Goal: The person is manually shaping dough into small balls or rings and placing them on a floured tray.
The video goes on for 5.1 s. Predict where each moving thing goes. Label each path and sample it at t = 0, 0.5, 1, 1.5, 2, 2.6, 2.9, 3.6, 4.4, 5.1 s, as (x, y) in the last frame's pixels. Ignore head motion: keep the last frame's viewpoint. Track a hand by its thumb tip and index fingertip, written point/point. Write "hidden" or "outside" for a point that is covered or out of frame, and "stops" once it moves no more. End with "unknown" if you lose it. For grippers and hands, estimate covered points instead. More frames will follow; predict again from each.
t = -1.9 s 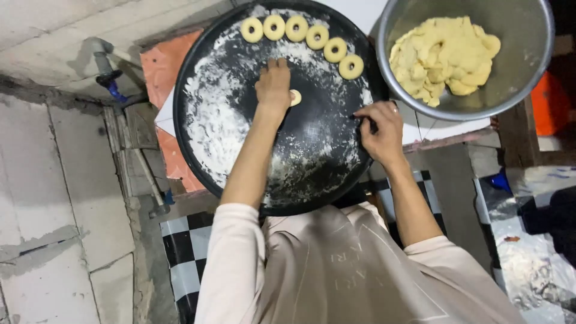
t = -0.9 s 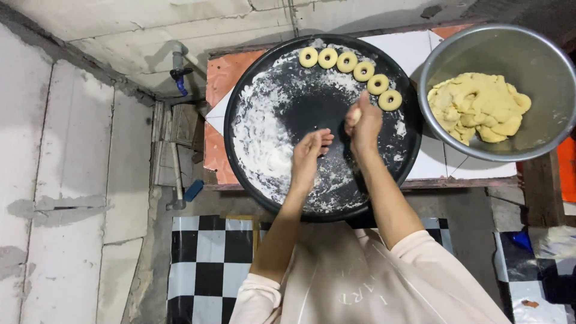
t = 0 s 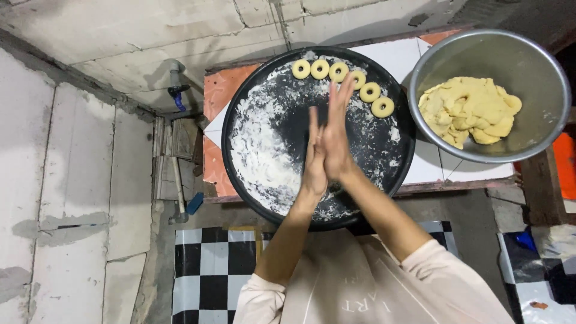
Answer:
small piece of pale yellow dough: (336, 149) (329, 163) (319, 164) (326, 161) (304, 147) (319, 160) (317, 159) (319, 158) (341, 150) (295, 159)
left hand: (319, 137)/(311, 104) (322, 139)/(326, 143) (314, 141)/(318, 143) (316, 138)/(323, 131) (308, 130)/(309, 120) (301, 146)/(306, 89) (299, 148)/(301, 103) (311, 159)/(311, 111) (350, 180)/(331, 128) (286, 130)/(291, 96)
right hand: (329, 129)/(333, 80) (352, 128)/(325, 124) (323, 146)/(315, 132) (322, 122)/(323, 123) (333, 129)/(326, 115) (308, 145)/(314, 109) (310, 131)/(320, 94) (328, 119)/(329, 89) (354, 106)/(348, 85) (306, 175)/(305, 141)

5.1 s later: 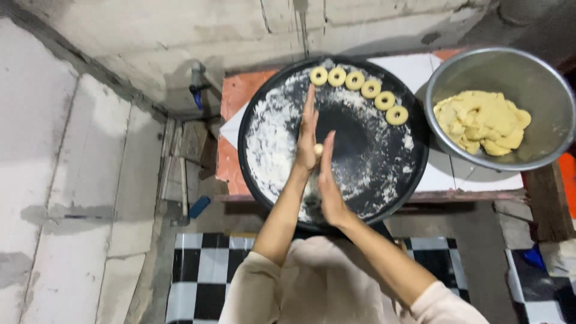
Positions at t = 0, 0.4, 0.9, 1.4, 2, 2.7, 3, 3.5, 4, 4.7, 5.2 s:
small piece of pale yellow dough: (319, 149) (324, 155) (319, 135) (326, 135) hidden hidden hidden hidden hidden (334, 141) (336, 138)
left hand: (313, 119)/(318, 89) (317, 130)/(323, 111) (320, 126)/(328, 130) (334, 134)/(334, 128) (346, 124)/(331, 120) (343, 123)/(329, 119) (339, 122)/(329, 119) (337, 121)/(327, 118) (342, 120)/(331, 116) (333, 124)/(344, 138) (334, 127)/(343, 128)
right hand: (329, 164)/(327, 134) (322, 168)/(330, 136) (341, 143)/(331, 130) (337, 156)/(340, 153) (321, 182)/(314, 169) (315, 203)/(305, 182) (309, 216)/(299, 192) (310, 215)/(303, 191) (311, 208)/(306, 183) (327, 149)/(325, 143) (334, 145)/(332, 151)

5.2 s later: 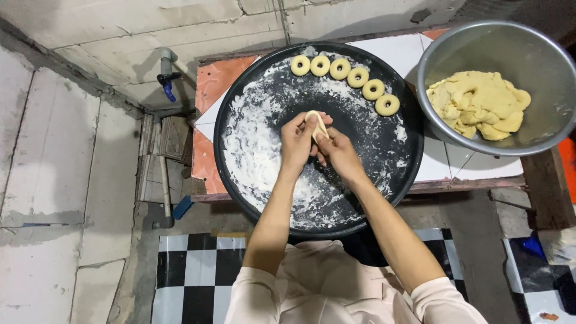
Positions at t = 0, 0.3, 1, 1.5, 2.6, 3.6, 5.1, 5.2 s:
small piece of pale yellow dough: (318, 126) (315, 122) (315, 129) (312, 130) (326, 131) (321, 135) (329, 129) (323, 127)
left hand: (315, 113)/(325, 114) (320, 118)/(326, 112) (326, 124)/(322, 112) (311, 116)/(320, 113) (321, 116)/(338, 115) (322, 111)/(341, 126) (325, 122)/(341, 112) (328, 122)/(333, 107)
right hand: (317, 134)/(315, 141) (322, 132)/(314, 143) (325, 142)/(338, 119) (321, 148)/(323, 135) (317, 129)/(337, 122) (329, 134)/(319, 147) (331, 131)/(332, 120) (339, 121)/(353, 102)

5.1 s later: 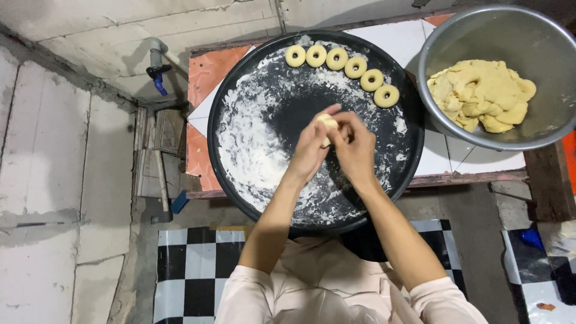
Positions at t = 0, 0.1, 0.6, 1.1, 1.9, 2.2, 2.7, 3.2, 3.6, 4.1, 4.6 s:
small piece of pale yellow dough: (326, 127) (320, 125) (311, 123) (304, 136) (315, 172) hidden hidden hidden hidden hidden (324, 180)
left hand: (321, 121)/(338, 108) (324, 120)/(330, 104) (316, 121)/(317, 104) (291, 112)/(307, 122) (296, 138)/(301, 89) (305, 151)/(306, 103) (306, 153)/(312, 100) (298, 133)/(298, 96) (295, 150)/(300, 100) (321, 177)/(314, 111) (312, 184)/(309, 109)
right hand: (328, 129)/(328, 118) (336, 119)/(350, 99) (342, 129)/(336, 126) (336, 130)/(333, 116) (314, 178)/(321, 125) (316, 158)/(323, 116) (326, 144)/(329, 106) (323, 167)/(326, 124) (322, 170)/(322, 125) (333, 154)/(340, 101) (318, 186)/(334, 111)

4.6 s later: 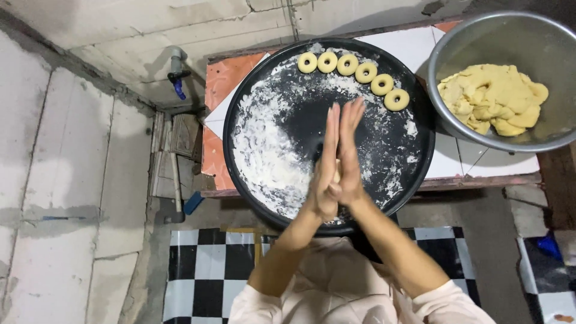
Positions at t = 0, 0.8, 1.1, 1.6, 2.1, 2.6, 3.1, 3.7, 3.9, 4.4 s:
small piece of pale yellow dough: (337, 175) (373, 165) (385, 162) (356, 153) (328, 144) (323, 139) (325, 149) (331, 146) (327, 150) (312, 151)
left hand: (326, 176)/(325, 107) (354, 149)/(337, 96) (402, 226)/(377, 145) (336, 134)/(329, 92) (323, 116)/(346, 91) (327, 130)/(328, 119) (321, 131)/(338, 145) (330, 139)/(341, 148) (326, 136)/(342, 148) (322, 142)/(314, 128)
right hand: (331, 180)/(349, 110) (369, 142)/(370, 104) (408, 103)/(391, 76) (351, 143)/(337, 108) (332, 182)/(327, 138) (334, 152)/(336, 131) (320, 172)/(324, 147) (327, 150)/(322, 170) (329, 161)/(327, 179) (324, 165)/(320, 180)

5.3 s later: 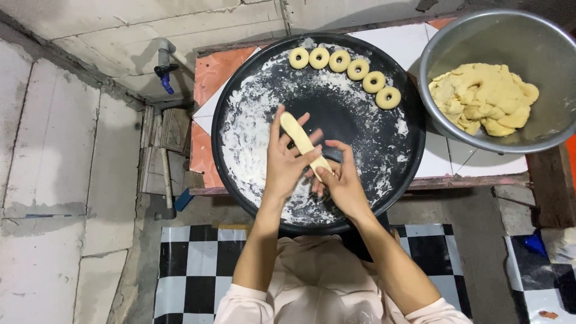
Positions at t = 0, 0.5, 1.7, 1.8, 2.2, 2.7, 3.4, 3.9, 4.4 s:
small piece of pale yellow dough: (304, 146) (299, 151) (309, 151) (308, 154) (319, 155) (311, 151) (310, 148) (294, 147) (303, 160)
left hand: (321, 153)/(280, 107) (290, 133)/(298, 127) (302, 139)/(323, 139) (302, 139)/(319, 135) (313, 142)/(340, 152) (310, 138)/(319, 137) (300, 133)/(315, 125) (293, 140)/(302, 135) (302, 143)/(292, 127)
right hand: (319, 169)/(326, 144) (314, 166)/(310, 170) (305, 150)/(312, 132) (306, 148)/(318, 134) (318, 147)/(313, 168) (319, 159)/(333, 123) (312, 165)/(307, 143) (333, 149)/(329, 148) (331, 156)/(325, 137)

